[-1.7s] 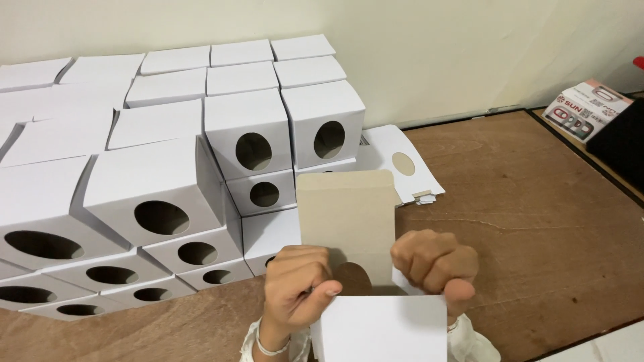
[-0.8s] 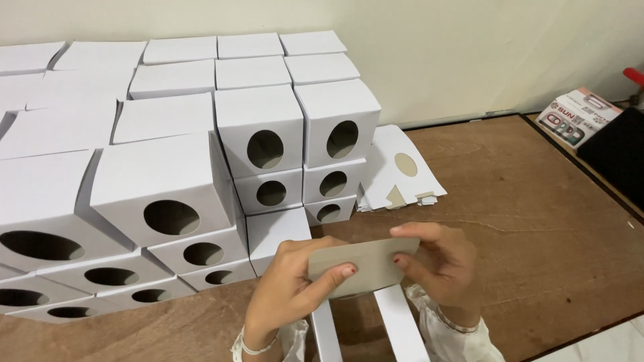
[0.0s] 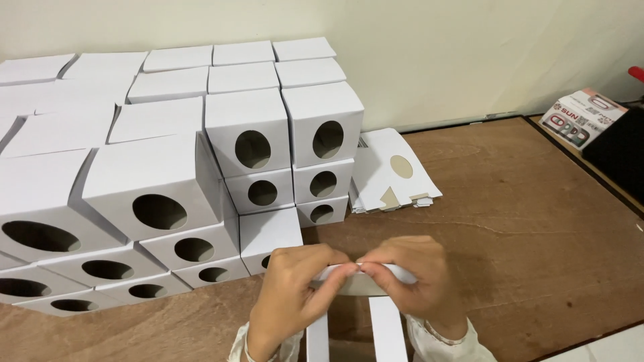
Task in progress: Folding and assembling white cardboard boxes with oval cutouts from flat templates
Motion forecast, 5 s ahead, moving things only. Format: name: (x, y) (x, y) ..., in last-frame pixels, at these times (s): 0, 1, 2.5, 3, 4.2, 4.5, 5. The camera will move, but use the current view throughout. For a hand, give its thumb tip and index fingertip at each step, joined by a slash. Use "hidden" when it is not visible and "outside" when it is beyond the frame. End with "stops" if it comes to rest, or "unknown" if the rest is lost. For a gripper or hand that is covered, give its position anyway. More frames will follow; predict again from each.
white cardboard box with oval cutout: (356, 317) (350, 336) (359, 234) (357, 261) (343, 262) (362, 204) (323, 219)
left hand: (354, 265)/(346, 272) (277, 260)/(355, 258) (386, 334)/(314, 213) (371, 317)/(354, 216) (370, 323)/(380, 231) (375, 271)/(331, 223) (265, 233)/(266, 216)
right hand: (362, 263)/(364, 270) (424, 301)/(406, 276) (412, 198)/(388, 203) (378, 275)/(366, 227) (378, 265)/(382, 176) (395, 239)/(429, 172) (347, 280)/(391, 225)

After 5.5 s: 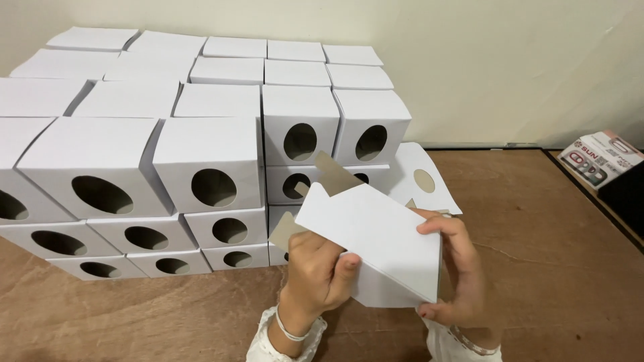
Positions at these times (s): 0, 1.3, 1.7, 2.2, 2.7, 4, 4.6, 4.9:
white cardboard box with oval cutout: (374, 241) (379, 233) (390, 261) (413, 219) (392, 213) (388, 223) (405, 230) (402, 232)
left hand: (350, 257)/(333, 269) (351, 258)/(343, 274) (379, 328)/(340, 307) (361, 269)/(318, 254) (346, 224)/(319, 185) (334, 238)/(334, 268) (360, 264)/(343, 267) (356, 231)/(342, 204)
right hand: (421, 309)/(422, 230) (435, 282)/(449, 200) (448, 227)/(462, 207) (463, 269)/(479, 181) (397, 274)/(456, 214) (408, 289)/(446, 208) (461, 285)/(471, 188) (420, 289)/(455, 228)

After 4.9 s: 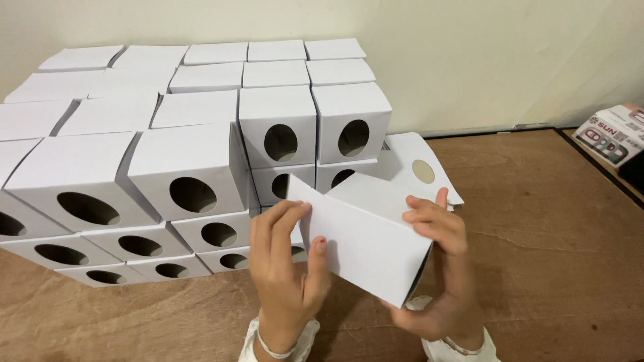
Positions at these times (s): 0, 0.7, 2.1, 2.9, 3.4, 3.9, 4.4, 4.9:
white cardboard box with oval cutout: (364, 233) (328, 232) (340, 223) (394, 254) (368, 232) (367, 228) (352, 240) (355, 226)
left hand: (315, 235)/(304, 208) (256, 221)/(262, 256) (383, 264)/(367, 235) (364, 274)/(342, 267) (331, 226)/(327, 238) (327, 225)/(319, 227) (340, 231)/(350, 213) (338, 232)/(313, 206)
right hand: (390, 291)/(417, 227) (361, 287)/(352, 265) (394, 218)/(395, 176) (409, 209)/(404, 188) (418, 228)/(417, 212) (395, 265)/(412, 271) (375, 246)/(416, 200) (394, 237)/(429, 200)

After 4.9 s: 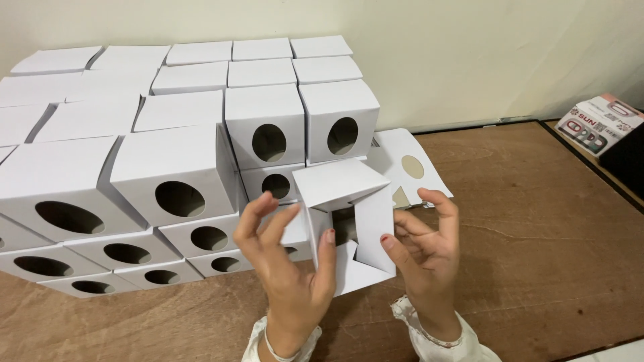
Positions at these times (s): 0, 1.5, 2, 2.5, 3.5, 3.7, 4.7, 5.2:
white cardboard box with oval cutout: (347, 226) (366, 239) (369, 240) (372, 243) (289, 212) (283, 211) (272, 207) (262, 205)
left hand: (330, 233)/(303, 208) (371, 276)/(329, 203) (375, 275)/(341, 202) (370, 279)/(334, 205) (218, 246)/(212, 214) (234, 242)/(236, 218) (270, 226)/(272, 213) (382, 225)/(385, 213)
right hand: (386, 236)/(419, 197) (391, 254)/(405, 184) (377, 252)/(403, 183) (411, 238)/(399, 178) (282, 251)/(270, 246) (279, 250)/(264, 244) (308, 250)/(316, 239) (395, 182)/(402, 175)

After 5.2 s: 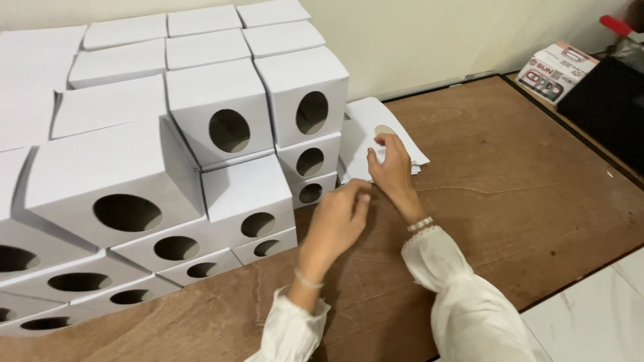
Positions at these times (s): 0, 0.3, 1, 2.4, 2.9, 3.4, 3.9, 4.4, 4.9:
white cardboard box template with oval cutout: (374, 133) (376, 137) (377, 151) (394, 203) (338, 198) (333, 192) (340, 202) (328, 198) (367, 227)
left hand: (365, 198)/(367, 185) (388, 177)/(367, 165) (381, 166)/(345, 147) (310, 243)/(288, 225) (293, 254)/(273, 230) (233, 236)/(240, 264) (233, 276)/(236, 271) (335, 276)/(289, 178) (365, 296)/(326, 200)
right hand: (371, 151)/(377, 143) (371, 162)/(382, 146) (389, 155)/(397, 157) (394, 245)/(352, 219) (395, 233)/(354, 202) (418, 164)/(410, 190) (434, 177)/(426, 207) (471, 208)/(471, 175) (399, 267)/(362, 251)

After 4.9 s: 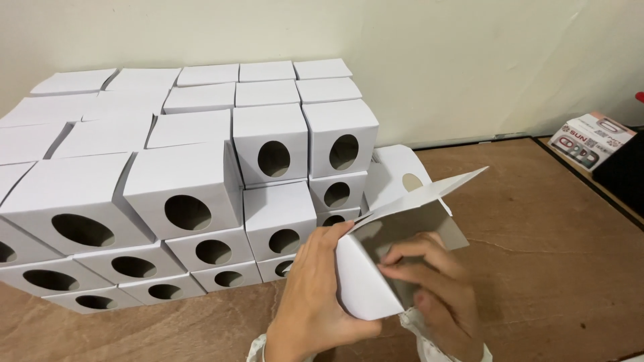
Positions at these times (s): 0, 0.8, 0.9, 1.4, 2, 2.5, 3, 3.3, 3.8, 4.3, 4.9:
white cardboard box template with oval cutout: (387, 251) (407, 269) (404, 255) (403, 270) (408, 275) (399, 279) (362, 300) (347, 309) (366, 329) (361, 323) (350, 297)
left hand: (379, 317)/(354, 225) (412, 314)/(403, 254) (404, 315)/(390, 246) (389, 358)/(348, 226) (388, 347)/(340, 208) (362, 313)/(363, 240) (303, 299)/(316, 301) (329, 253)/(310, 236) (351, 269)/(362, 262) (355, 268)/(353, 267) (353, 333)/(351, 267)
right hand: (411, 286)/(381, 271) (419, 284)/(418, 289) (431, 291)/(423, 280) (511, 342)/(489, 292) (536, 322)/(464, 249) (506, 289)/(459, 302) (468, 330)/(438, 331) (403, 350)/(427, 348) (402, 266)/(393, 266) (383, 270)/(371, 252) outside/(381, 334)

